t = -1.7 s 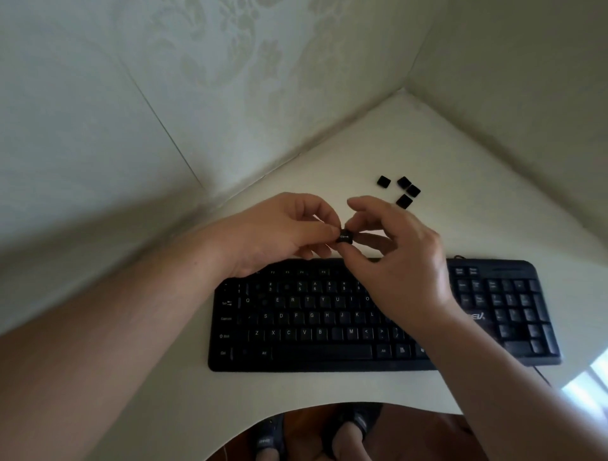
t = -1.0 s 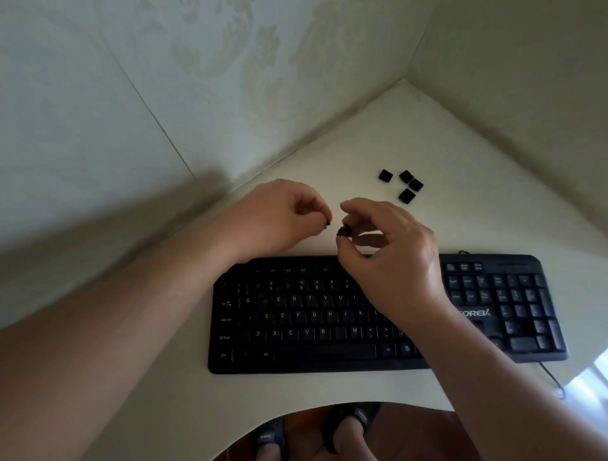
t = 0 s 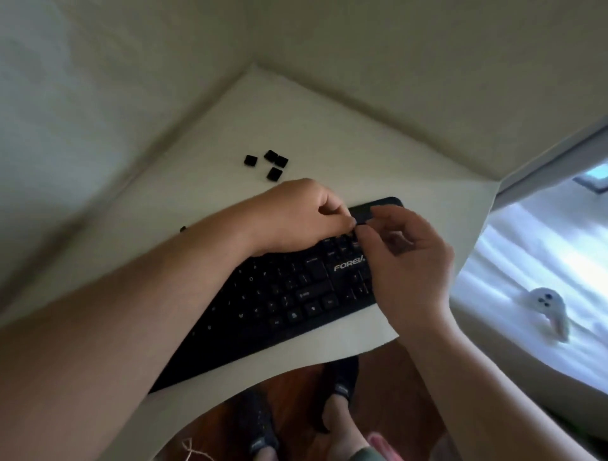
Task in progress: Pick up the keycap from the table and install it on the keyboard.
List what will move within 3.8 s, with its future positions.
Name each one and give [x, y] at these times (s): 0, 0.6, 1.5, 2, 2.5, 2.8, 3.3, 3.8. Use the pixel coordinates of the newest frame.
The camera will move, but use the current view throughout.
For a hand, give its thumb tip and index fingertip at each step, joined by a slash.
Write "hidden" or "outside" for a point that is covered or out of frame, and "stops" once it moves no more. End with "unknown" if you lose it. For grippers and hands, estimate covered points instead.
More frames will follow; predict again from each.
black keycap: [359, 224] [398, 240] [401, 258] [399, 256] stops
left hand: [356, 220]/[352, 233] [395, 235]/[390, 245] [407, 253]/[398, 231] [404, 252]/[396, 222] [394, 250]/[398, 220] stops
right hand: [363, 227]/[369, 214] [398, 247]/[404, 232] [394, 267]/[393, 255] [392, 266]/[397, 256] [389, 268]/[394, 258] [394, 263]/[397, 253] [400, 261]/[395, 256] [400, 259]/[400, 253]

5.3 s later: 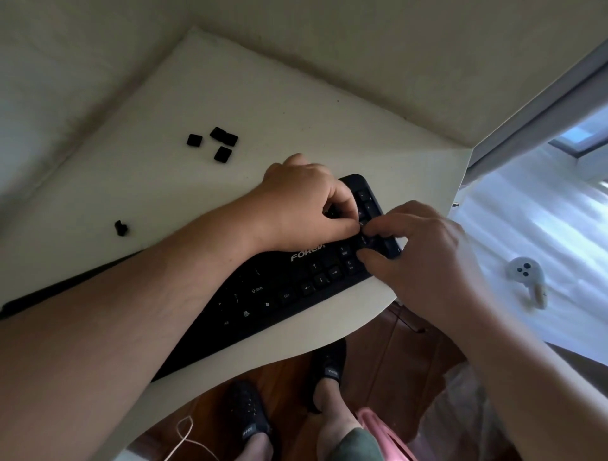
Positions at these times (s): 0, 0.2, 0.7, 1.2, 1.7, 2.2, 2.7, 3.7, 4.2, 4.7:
black keycap: [363, 231] [363, 237] [362, 243] [358, 230] [357, 240] [358, 239] [356, 241] hidden hidden hidden
black keycap: [121, 228] [121, 228] [121, 228] [121, 228] [121, 228] [121, 228] [121, 228] [121, 228] [126, 228] [115, 192]
left hand: [366, 218]/[356, 218] [368, 232]/[360, 224] [370, 242]/[357, 228] [361, 222]/[360, 216] [362, 238]/[358, 227] [362, 229]/[355, 220] [363, 233]/[356, 217] [140, 197]/[154, 179] [131, 238]/[128, 222] [127, 206]/[112, 187]
right hand: [361, 251]/[362, 230] [355, 253]/[358, 236] [357, 253]/[355, 243] [366, 249]/[362, 239] [368, 244]/[360, 233] [368, 245]/[362, 235] [362, 247]/[360, 238] [231, 163]/[212, 150] [154, 214]/[131, 204] [125, 198]/[109, 184]

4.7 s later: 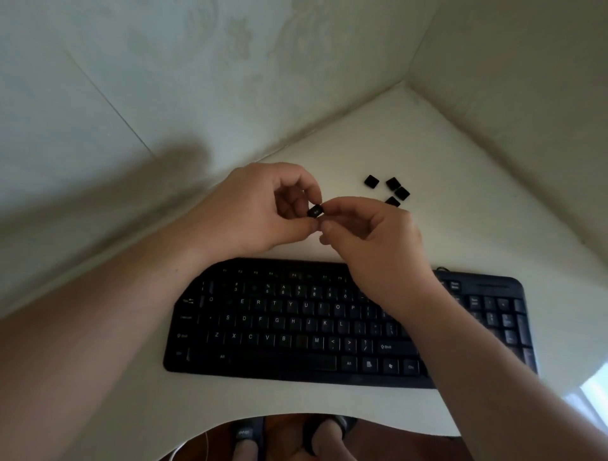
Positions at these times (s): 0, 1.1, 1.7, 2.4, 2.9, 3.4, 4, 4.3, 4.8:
black keycap: [315, 211] [303, 231] [351, 234] [311, 271] [311, 271] hidden hidden hidden hidden
black keycap with Windows logo: [392, 202] [392, 202] [392, 202] [392, 202] [392, 202] [394, 202] [396, 202] [396, 207] [365, 227]
left hand: [320, 227]/[319, 209] [292, 225]/[305, 204] [303, 234]/[312, 222] [311, 275]/[313, 264] [311, 276]/[315, 266] [339, 226]/[343, 218] [389, 214]/[402, 193] [391, 218]/[399, 199] [359, 241]/[363, 226]
right hand: [324, 221]/[321, 207] [311, 234]/[302, 221] [353, 237]/[349, 235] [312, 277]/[307, 272] [314, 276]/[311, 279] [383, 218]/[382, 204] [407, 205]/[393, 197] [408, 211]/[387, 207] [370, 238]/[371, 221]

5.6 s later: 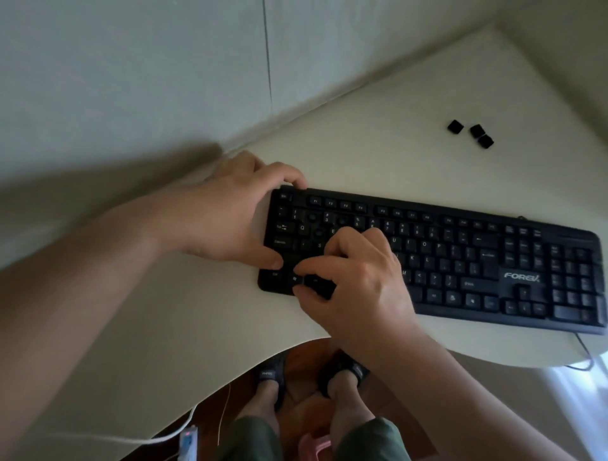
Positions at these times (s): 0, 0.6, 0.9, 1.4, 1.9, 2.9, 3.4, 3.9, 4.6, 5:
black keycap: [455, 126] [455, 126] [455, 126] [464, 137] [475, 150] [398, 173] [354, 163] [316, 214] [316, 218] [312, 220]
left hand: [286, 271]/[312, 188] [299, 274]/[315, 168] [299, 268]/[314, 158] [464, 119]/[486, 93] [473, 143]/[479, 146] [392, 171]/[417, 156] [345, 170]/[365, 145] [312, 211]/[328, 174] [316, 221]/[346, 167] [308, 223]/[361, 167]
right hand: [300, 283]/[299, 269] [295, 286]/[295, 272] [297, 291]/[298, 288] [491, 131]/[488, 113] [467, 154]/[480, 123] [403, 181]/[402, 162] [357, 171]/[358, 153] [316, 224]/[319, 218] [331, 217]/[323, 213] [397, 190]/[390, 183]

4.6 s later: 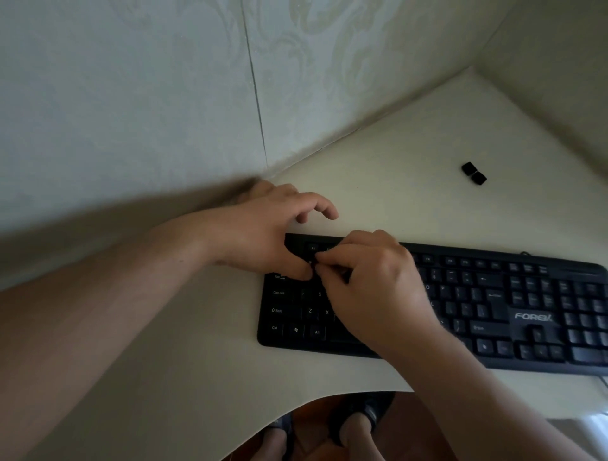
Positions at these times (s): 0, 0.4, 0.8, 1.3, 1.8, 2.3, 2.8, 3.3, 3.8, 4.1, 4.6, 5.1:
black keycap: [479, 178] [479, 178] [479, 178] [479, 178] [457, 190] [452, 198] [435, 211] [428, 223] [384, 238] [350, 268] [341, 268] [338, 266]
left hand: [314, 269]/[341, 213] [306, 271]/[356, 213] [354, 240]/[377, 195] [425, 187]/[440, 170] [454, 199]/[470, 174] [452, 212]/[455, 189] [435, 207]/[452, 197] [417, 220]/[440, 213] [383, 232]/[389, 233] [355, 269]/[359, 235] [344, 269]/[358, 231] [335, 266]/[371, 222]
right hand: [329, 263]/[321, 260] [394, 234]/[387, 227] [439, 204]/[430, 191] [470, 174]/[493, 155] [467, 191]/[457, 180] [471, 194]/[463, 186] [446, 219]/[450, 184] [443, 232]/[440, 199] [392, 249]/[390, 234] [345, 277]/[342, 259] [348, 271]/[344, 270] [353, 270]/[348, 272]

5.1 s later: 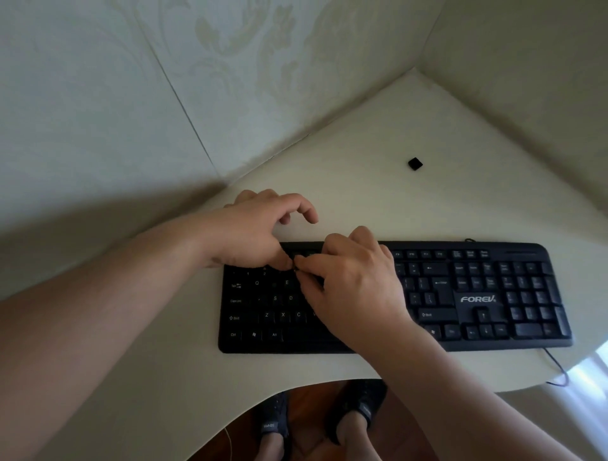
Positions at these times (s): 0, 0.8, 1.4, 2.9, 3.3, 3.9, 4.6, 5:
black keycap: [294, 265] [302, 255] [299, 266] [297, 268] [293, 265] [294, 263] [292, 269] [292, 269]
left hand: [290, 265]/[320, 221] [305, 245]/[299, 254] [299, 266]/[300, 237] [294, 266]/[306, 234] [292, 263]/[307, 233] [296, 262]/[307, 234] [293, 262]/[304, 233] [290, 268]/[304, 233]
right hand: [304, 267]/[302, 270] [304, 262]/[300, 247] [293, 272]/[286, 256] [301, 267]/[303, 276] [300, 267]/[300, 268] [303, 269]/[304, 258] [309, 270]/[312, 265] [304, 269]/[309, 263]

